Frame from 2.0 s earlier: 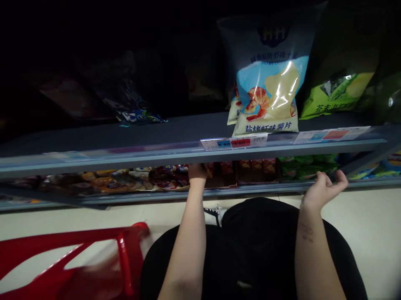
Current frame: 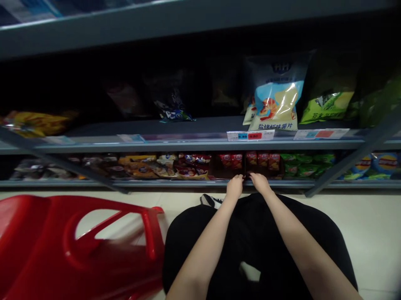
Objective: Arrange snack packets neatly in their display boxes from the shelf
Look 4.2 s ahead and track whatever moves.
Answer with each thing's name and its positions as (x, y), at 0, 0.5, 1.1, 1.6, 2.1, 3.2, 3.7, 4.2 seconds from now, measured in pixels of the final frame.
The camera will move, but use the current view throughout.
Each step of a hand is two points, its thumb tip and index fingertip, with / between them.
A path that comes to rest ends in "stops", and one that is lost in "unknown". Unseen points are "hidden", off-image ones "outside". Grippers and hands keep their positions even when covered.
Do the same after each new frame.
yellow display box of red snack packets: (192, 167) (192, 167) (192, 167) (192, 164) (191, 173) (188, 178) (194, 189) (244, 220)
left hand: (246, 182)/(243, 178) (252, 181)/(249, 177) (175, 168)/(172, 168) (173, 169)/(172, 169) (165, 176)/(170, 179) (176, 177)/(178, 177) unknown
right hand: (250, 177)/(248, 174) (255, 177)/(253, 176) (213, 181)/(210, 175) (204, 173)/(202, 172) (201, 184)/(199, 185) (199, 187)/(206, 180) (221, 197)/(218, 187) (300, 217)/(280, 208)

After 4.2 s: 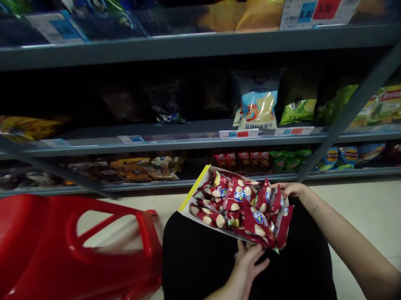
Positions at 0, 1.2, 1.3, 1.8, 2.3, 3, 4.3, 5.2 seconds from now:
yellow display box of red snack packets: (237, 208) (255, 203) (255, 203) (256, 211) (243, 209) (245, 208) (243, 205) (244, 202)
small dark red snack packet: hidden hidden hidden hidden hidden (238, 174) (236, 177) (234, 165)
left hand: (255, 244)/(247, 229) (228, 233)/(236, 226) (220, 211)/(212, 196) (213, 182)/(214, 192) (223, 163)/(223, 169) (230, 171)/(232, 171) (227, 180)/(232, 183) (234, 168)/(229, 165)
right hand: (283, 200)/(267, 195) (278, 189)/(273, 186) (279, 190)/(274, 185) (291, 211)/(286, 201) (269, 236)/(266, 217) (246, 175)/(241, 175) (240, 174)/(238, 176) (244, 168)/(241, 162)

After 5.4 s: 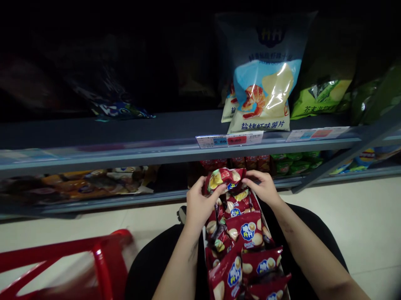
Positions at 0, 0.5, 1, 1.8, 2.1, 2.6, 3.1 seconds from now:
small dark red snack packet: (225, 179) (233, 181) (239, 181) (232, 182) (234, 183) (232, 187) (231, 183)
left hand: (224, 185)/(216, 181) (220, 185)/(218, 187) (222, 192)/(226, 192) (226, 188)/(219, 180) (224, 187)/(222, 188) (217, 197)/(224, 189) (213, 190)/(224, 187)
right hand: (242, 181)/(240, 178) (244, 177)/(246, 172) (250, 179)/(248, 176) (242, 182)/(242, 174) (245, 177)/(245, 175) (241, 180)/(239, 179) (245, 176)/(239, 177)

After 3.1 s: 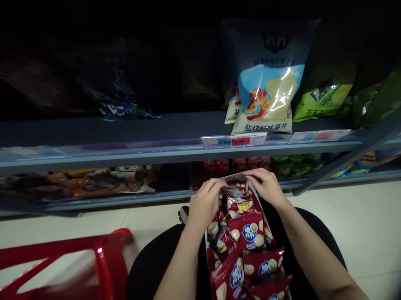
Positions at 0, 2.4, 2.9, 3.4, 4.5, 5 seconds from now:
small dark red snack packet: (234, 183) (222, 176) (222, 175) (212, 173) (236, 181) (234, 191)
left hand: (216, 189)/(227, 188) (210, 186)/(210, 185) (209, 186)/(210, 184) (205, 185)/(199, 183) (219, 188)/(220, 190) (223, 199)/(227, 194)

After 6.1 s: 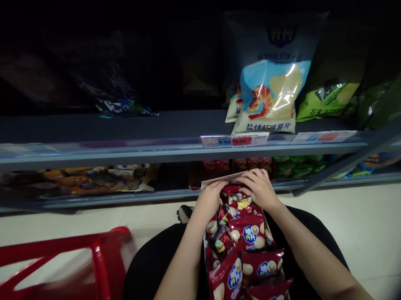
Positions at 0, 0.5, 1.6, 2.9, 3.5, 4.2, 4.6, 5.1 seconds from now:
small dark red snack packet with yellow corner: (241, 206) (241, 206) (225, 210) (244, 184) (247, 180) (234, 190) (221, 195) (213, 189)
left hand: (217, 191)/(230, 183) (213, 197)/(219, 196) (202, 189)/(200, 185) (209, 196)/(211, 195) (212, 211)/(207, 192) (238, 249)/(239, 222) (210, 198)/(216, 192) (199, 190)/(197, 187)
right hand: (242, 189)/(236, 182) (246, 186)/(243, 186) (246, 219)/(248, 229) (264, 177)/(259, 177) (268, 175)/(264, 173) (245, 193)/(245, 189) (240, 189)/(233, 186) (225, 204)/(231, 215)

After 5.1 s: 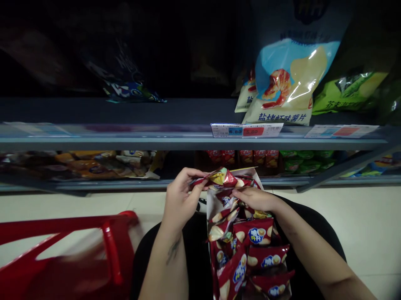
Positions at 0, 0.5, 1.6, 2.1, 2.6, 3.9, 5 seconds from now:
small dark red snack packet with yellow corner: (220, 179) (222, 184) (212, 184) (203, 175) (208, 181) hidden (226, 193)
left hand: (206, 179)/(204, 177) (205, 184)/(215, 181) (205, 188)/(202, 185) (189, 182)/(187, 174) (195, 171)/(196, 167) unknown
right hand: (231, 195)/(236, 206) (238, 198)/(246, 193) (249, 185)/(247, 182) (238, 184)/(237, 184) (227, 191)/(221, 183) (237, 186)/(237, 189) (234, 189)/(233, 188)

